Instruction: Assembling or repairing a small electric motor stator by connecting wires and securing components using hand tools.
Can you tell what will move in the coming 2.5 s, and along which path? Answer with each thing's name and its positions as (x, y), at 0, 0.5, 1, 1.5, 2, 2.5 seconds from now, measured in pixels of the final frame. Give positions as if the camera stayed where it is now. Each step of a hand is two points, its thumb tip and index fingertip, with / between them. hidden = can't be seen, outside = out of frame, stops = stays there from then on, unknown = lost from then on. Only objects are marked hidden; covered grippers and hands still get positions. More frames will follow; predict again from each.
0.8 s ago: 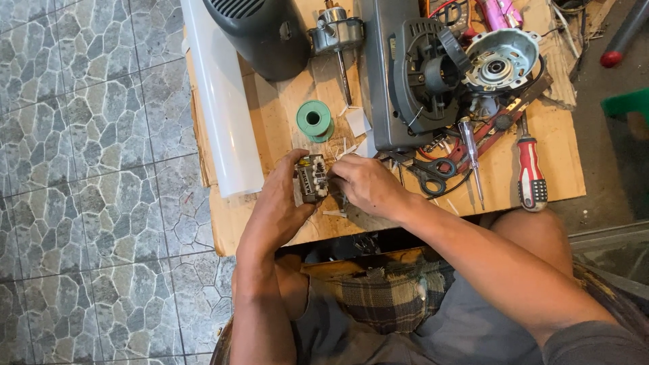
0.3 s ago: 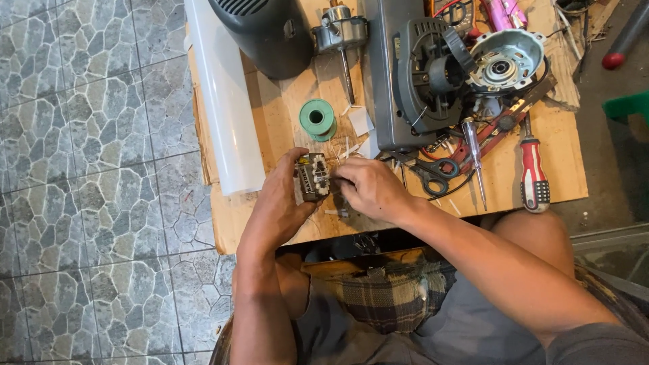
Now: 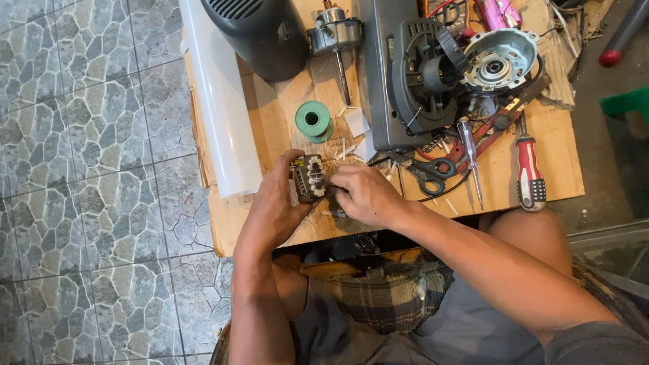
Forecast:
left hand: (315, 208)/(304, 153) (307, 204)/(304, 155) (301, 208)/(306, 158) (302, 208)/(307, 155) (307, 206)/(310, 152) (314, 207)/(310, 145)
right hand: (339, 189)/(339, 196) (337, 189)/(332, 191) (338, 191)/(332, 191) (342, 186)/(334, 181) (346, 188)/(336, 189) (346, 175)/(339, 166)

